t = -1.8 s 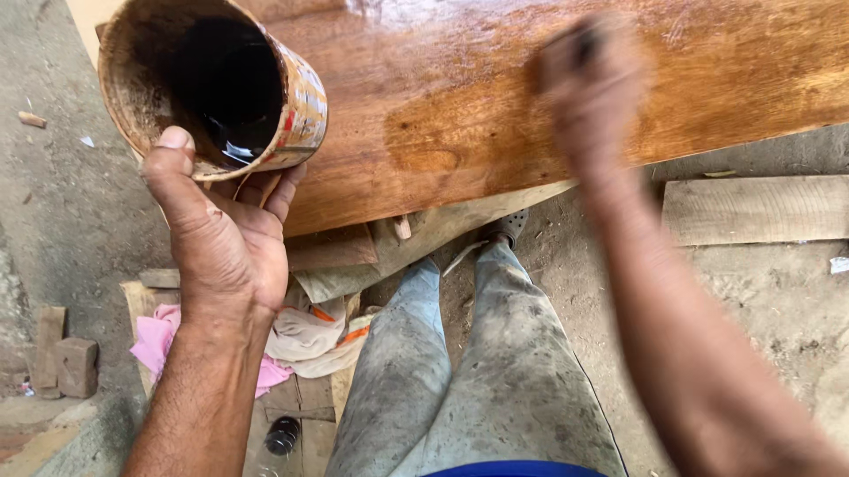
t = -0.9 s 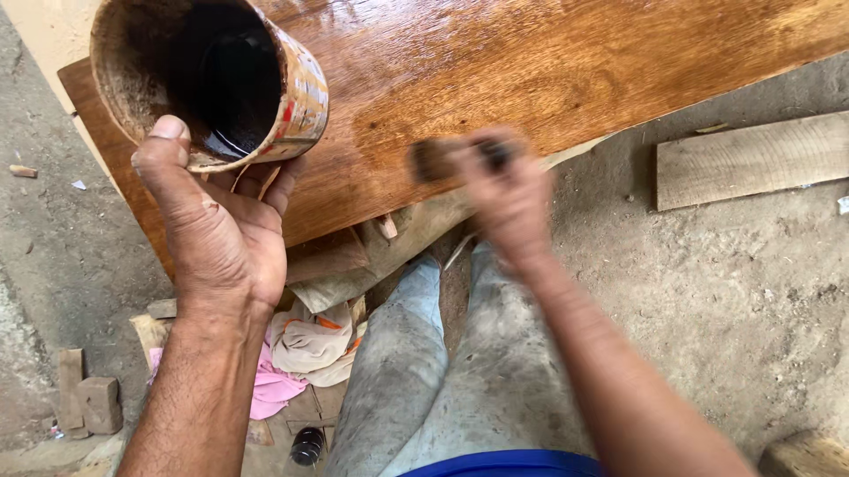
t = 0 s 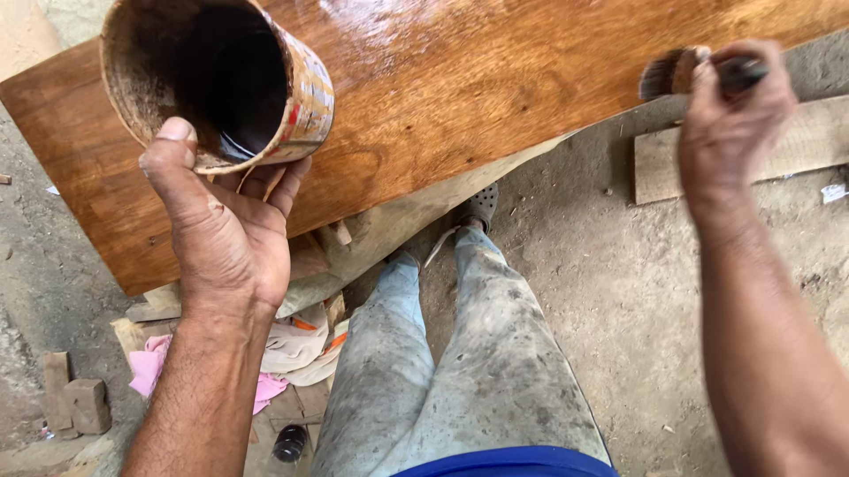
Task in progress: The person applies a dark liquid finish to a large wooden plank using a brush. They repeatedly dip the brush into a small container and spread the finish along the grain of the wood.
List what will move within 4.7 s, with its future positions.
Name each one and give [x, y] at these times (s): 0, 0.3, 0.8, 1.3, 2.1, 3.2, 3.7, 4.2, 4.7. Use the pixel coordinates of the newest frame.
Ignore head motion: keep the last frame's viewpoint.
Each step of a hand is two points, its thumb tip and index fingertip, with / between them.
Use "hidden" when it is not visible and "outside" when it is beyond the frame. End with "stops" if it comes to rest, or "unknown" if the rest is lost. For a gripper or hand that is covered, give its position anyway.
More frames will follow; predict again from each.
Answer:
small stained container of dark finish: [216, 82] [217, 80] [206, 89] [200, 100] [160, 117] [146, 125] [130, 123] [136, 121] [159, 115]
black-handled paintbrush: [700, 73] [416, 185] [473, 162] outside outside outside [656, 32] [383, 97] [408, 113]
left hand: [172, 119]/[209, 98] [174, 122]/[208, 99] [166, 135]/[199, 109] [156, 144]/[197, 115] [121, 163]/[161, 141] [108, 171]/[145, 149] [81, 164]/[134, 141] [94, 158]/[139, 138] [112, 160]/[154, 136]
right hand: [685, 54]/[687, 54] [439, 185]/[444, 179] [476, 164]/[481, 157] outside outside outside [655, 9]/outside [388, 96]/[392, 89] [403, 120]/[404, 119]

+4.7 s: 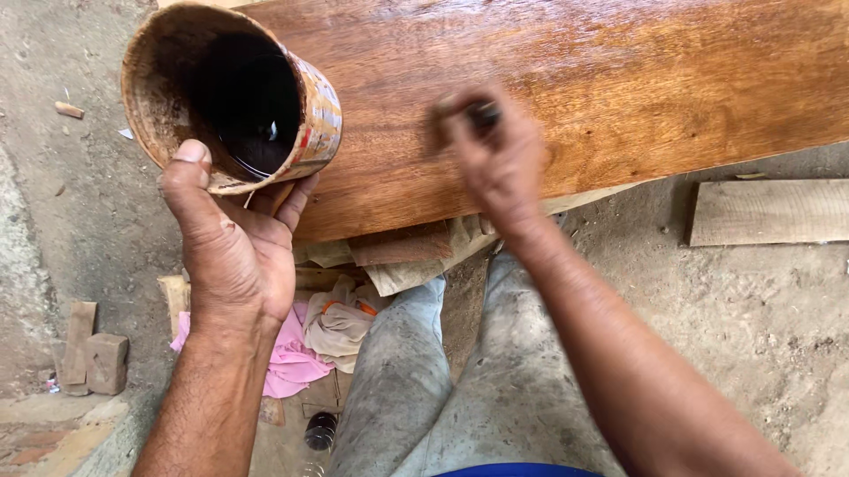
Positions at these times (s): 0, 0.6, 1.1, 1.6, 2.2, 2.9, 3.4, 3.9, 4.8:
small stained container of dark finish: [231, 98] [253, 93] [263, 89] [255, 88] [253, 88] [229, 96] [229, 101] [259, 102] [229, 110]
black-handled paintbrush: [462, 119] [554, 176] [597, 173] [600, 156] outside [638, 152] [480, 210] [474, 199] [461, 180]
left hand: [188, 141]/[216, 117] [213, 137]/[241, 112] [233, 134]/[245, 106] [225, 135]/[240, 105] [212, 133]/[242, 109] [191, 150]/[222, 120] [192, 152]/[211, 124] [224, 150]/[240, 118] [186, 164]/[221, 129]
right hand: [455, 125]/[456, 125] [546, 187]/[555, 180] [601, 173]/[617, 169] [602, 162]/[601, 155] [842, 56]/[843, 62] [731, 4]/outside [509, 207]/[510, 200] unknown

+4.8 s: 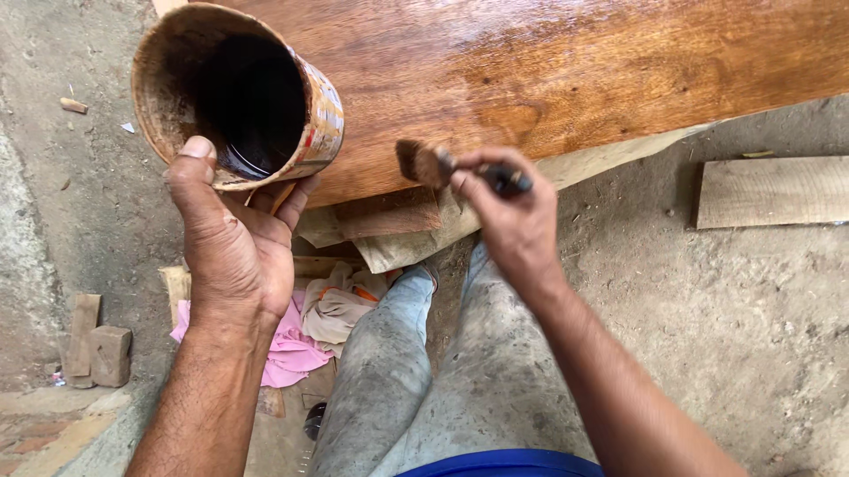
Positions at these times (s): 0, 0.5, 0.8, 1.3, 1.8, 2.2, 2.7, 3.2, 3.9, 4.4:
small stained container of dark finish: [236, 97] [249, 131] [258, 138] [269, 139] [285, 123] [290, 118] [298, 120] [252, 124] [234, 131] [209, 134]
black-handled paintbrush: [458, 170] [527, 120] [275, 152] [274, 150] [288, 135] [300, 132] [324, 122] [450, 37] [420, 57] [422, 44]
left hand: [196, 145]/[226, 118] [217, 169]/[237, 152] [230, 176]/[212, 154] [251, 177]/[220, 163] [262, 156]/[242, 143] [262, 154]/[251, 140] [272, 156]/[255, 140] [228, 159]/[235, 143] [209, 161]/[230, 144] [183, 170]/[211, 152]
right hand: [480, 183]/[483, 172] [529, 116]/[541, 105] [288, 155]/[282, 135] [268, 156]/[257, 146] [276, 143]/[282, 134] [292, 138]/[298, 129] [320, 122]/[326, 114] [472, 30]/[479, 20] [436, 40]/[460, 23] [424, 26]/[421, 36]

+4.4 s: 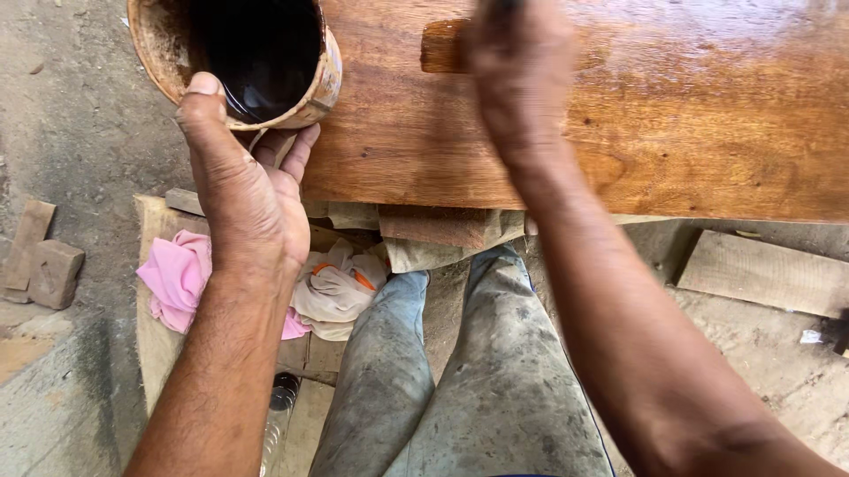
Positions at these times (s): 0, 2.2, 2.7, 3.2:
small stained container of dark finish: [235, 48] [209, 55] [187, 60] [202, 69]
black-handled paintbrush: [496, 19] hidden hidden outside
left hand: [199, 82]/[228, 71] [171, 89]/[194, 82] [154, 89]/[182, 74] [170, 101]/[195, 83]

